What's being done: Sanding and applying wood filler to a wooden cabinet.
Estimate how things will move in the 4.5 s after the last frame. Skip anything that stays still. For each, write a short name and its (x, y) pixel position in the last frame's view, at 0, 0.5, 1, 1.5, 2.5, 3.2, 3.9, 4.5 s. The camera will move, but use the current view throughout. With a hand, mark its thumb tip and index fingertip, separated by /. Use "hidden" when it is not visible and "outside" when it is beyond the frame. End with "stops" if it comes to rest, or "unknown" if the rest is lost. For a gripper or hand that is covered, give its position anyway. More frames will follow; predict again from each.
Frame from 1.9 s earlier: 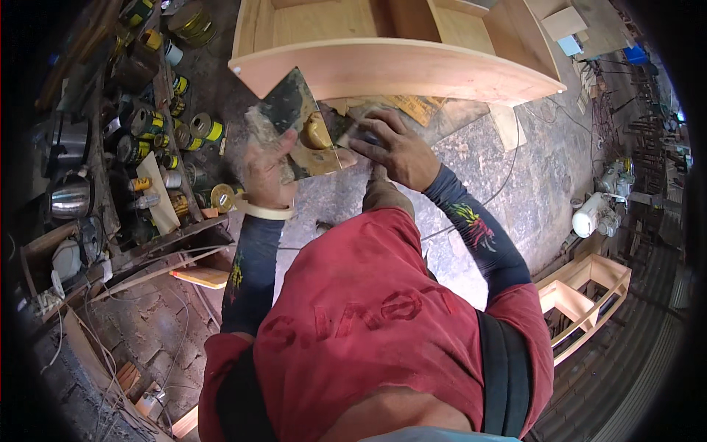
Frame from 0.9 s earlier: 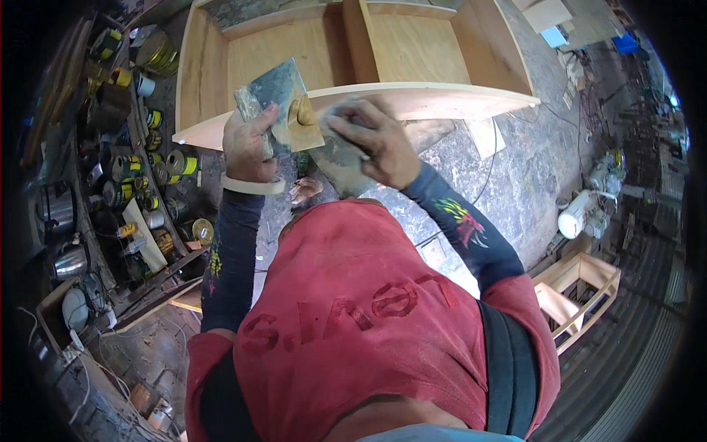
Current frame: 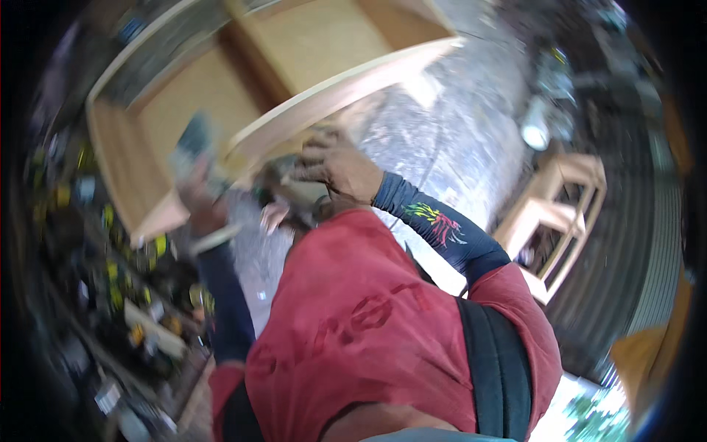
wide metal scraper plate with a blob of wood filler: (202, 152) (205, 139) (196, 151) (204, 142) (201, 150) (204, 150) (216, 136) (360, 225)
dark metal putty scraper: (294, 182) (468, 62) (456, 55) (461, 49) (461, 49) (414, 70) (353, 61) (340, 69)
left hand: (203, 162)/(200, 147) (212, 151)/(200, 134) (196, 149)/(187, 146) (201, 133)/(194, 138) (195, 150)/(196, 146) (212, 155)/(199, 148) (212, 147)/(214, 134) (360, 236)/(354, 230)
right hand: (319, 181)/(292, 161) (460, 72)/(463, 56) (453, 65)/(457, 50) (456, 56)/(461, 49) (458, 58)/(457, 48) (412, 78)/(417, 55) (371, 75)/(343, 54) (359, 61)/(343, 77)

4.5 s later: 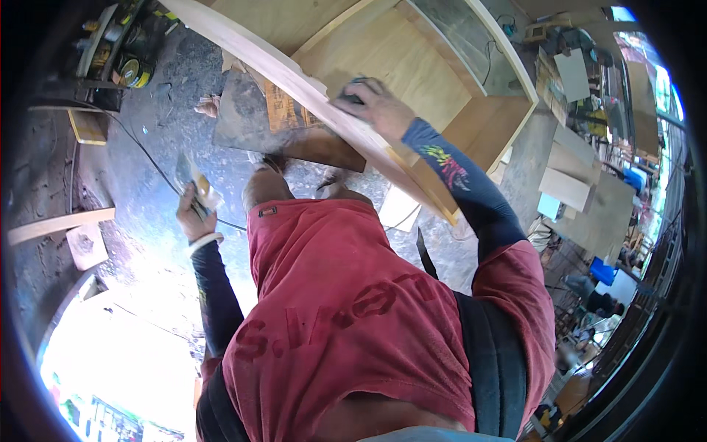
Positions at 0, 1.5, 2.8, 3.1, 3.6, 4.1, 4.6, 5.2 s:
wide metal scraper plate with a blob of wood filler: (197, 183) (233, 216) (182, 171) (146, 117) (169, 158) (180, 145) (139, 122) (143, 119)
dark metal putty scraper: (350, 95) (362, 106) (264, 34) (249, 15) (311, 63) (245, 17) (238, 15) (258, 25)
left hand: (185, 187)/(190, 179) (225, 222)/(229, 214) (174, 180)/(179, 172) (136, 131)/(142, 120) (160, 166)/(162, 156) (176, 159)/(177, 148) (133, 128)/(136, 118) (137, 128)/(139, 119)
right hand: (370, 113)/(340, 101) (377, 115)/(348, 116) (282, 48)/(252, 45) (269, 24)/(240, 23) (325, 74)/(295, 69) (272, 28)/(232, 20) (266, 23)/(226, 18) (279, 25)/(243, 32)

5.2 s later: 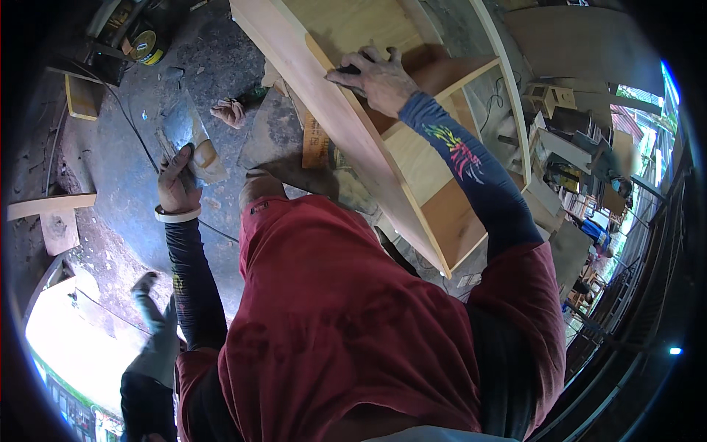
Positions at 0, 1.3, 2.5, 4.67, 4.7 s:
wide metal scraper plate with a blob of wood filler: (190, 141) (164, 51) (154, 90) (220, 158) (219, 157)
dark metal putty scraper: (349, 75) outside outside (379, 76) (387, 87)
left hand: (182, 152)/(184, 138) (158, 54)/(165, 43) (148, 89)/(155, 81) (212, 163)/(218, 149) (211, 159)/(216, 145)
right hand: (371, 85)/(331, 76) outside outside (382, 96)/(357, 69) (387, 109)/(367, 82)

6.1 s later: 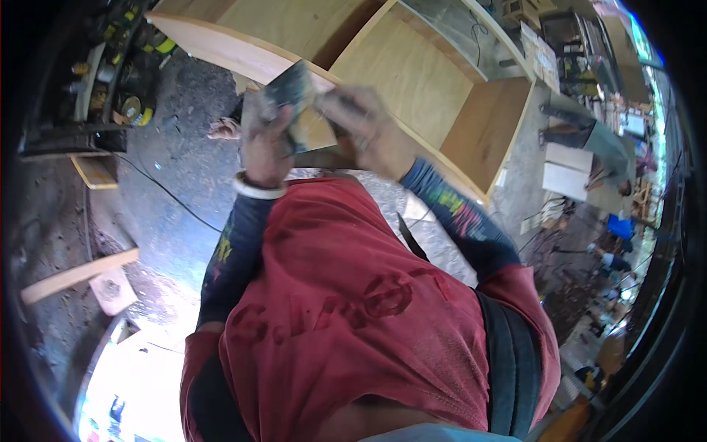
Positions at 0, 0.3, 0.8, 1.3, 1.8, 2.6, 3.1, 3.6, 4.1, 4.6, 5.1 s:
wide metal scraper plate with a blob of wood filler: (294, 108) (210, 71) (157, 89) (120, 67) (105, 76) outside outside outside outside outside outside
dark metal putty scraper: (345, 119) (367, 142) (242, 91) (122, 114) (129, 100) (254, 19) outside outside outside stops
left hand: (285, 114)/(271, 91) (192, 75)/(204, 68) (147, 97)/(158, 85) (115, 77)/(122, 66) (99, 74)/(108, 68) outside outside outside outside outside outside
right hand: (336, 140)/(316, 111) (351, 149)/(367, 131) (234, 111)/(240, 76) (132, 122)/(118, 97) (129, 124)/(127, 91) (244, 20)/(267, 15) outside outside outside outside outside

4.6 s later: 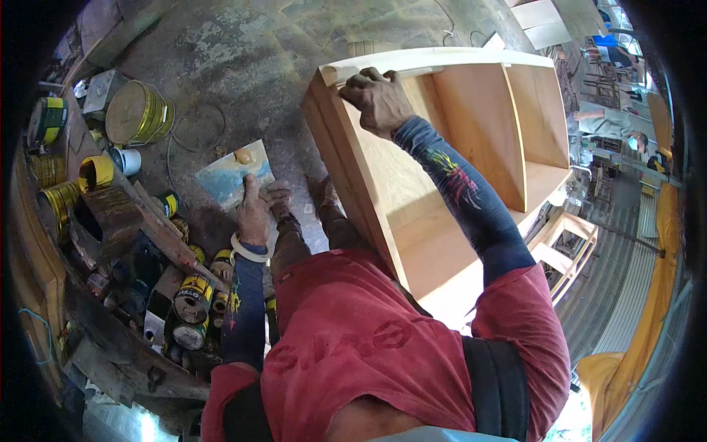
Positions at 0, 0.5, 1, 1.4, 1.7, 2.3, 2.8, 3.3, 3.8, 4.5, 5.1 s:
wide metal scraper plate with a blob of wood filler: (235, 175) (232, 178) (233, 166) (225, 182) (238, 164) (373, 108) (343, 20) (370, 102) (357, 160) (343, 148) (347, 156)
dark metal putty scraper: (353, 88) (337, 83) (377, 171) (381, 115) (363, 109) (413, 161) (492, 238) (477, 272) (463, 315) (461, 305) (451, 298)
left hand: (247, 174)/(269, 173) (245, 176)/(268, 176) (243, 170)/(263, 167) (236, 184)/(252, 181) (250, 174)/(267, 164) (366, 112)/(370, 100) (326, 18)/(329, 15) (367, 92)/(369, 91) (360, 154)/(354, 154) (347, 143)/(340, 141) (353, 150)/(343, 151)
right hand: (364, 97)/(342, 84) (343, 96)/(335, 85) (370, 184)/(360, 155) (387, 133)/(361, 108) (365, 124)/(349, 113) (401, 183)/(403, 152) (487, 239)/(501, 222) (476, 269)/(484, 266) (455, 317)/(473, 315) (455, 303)/(464, 300) (447, 297)/(458, 295)

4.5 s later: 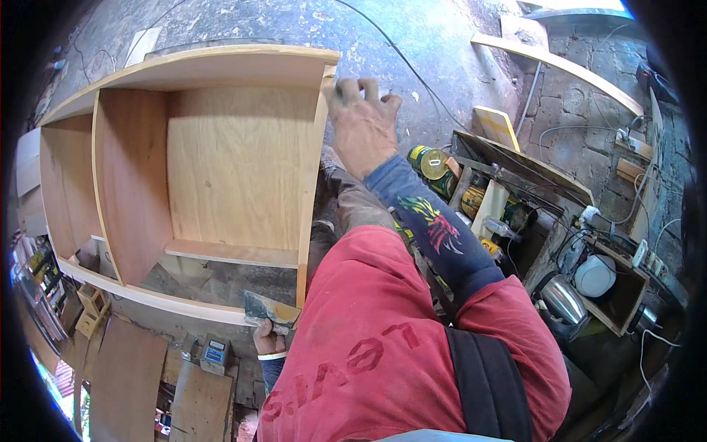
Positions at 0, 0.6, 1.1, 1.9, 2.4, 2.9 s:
dark metal putty scraper: (345, 93) (338, 135) (355, 137) (349, 159) (330, 150) (361, 161)
right hand: (345, 116)/(333, 87) (338, 150)/(326, 120) (353, 161)/(331, 129) (347, 193)/(328, 166) (334, 187)/(311, 163) (353, 177)/(334, 154)

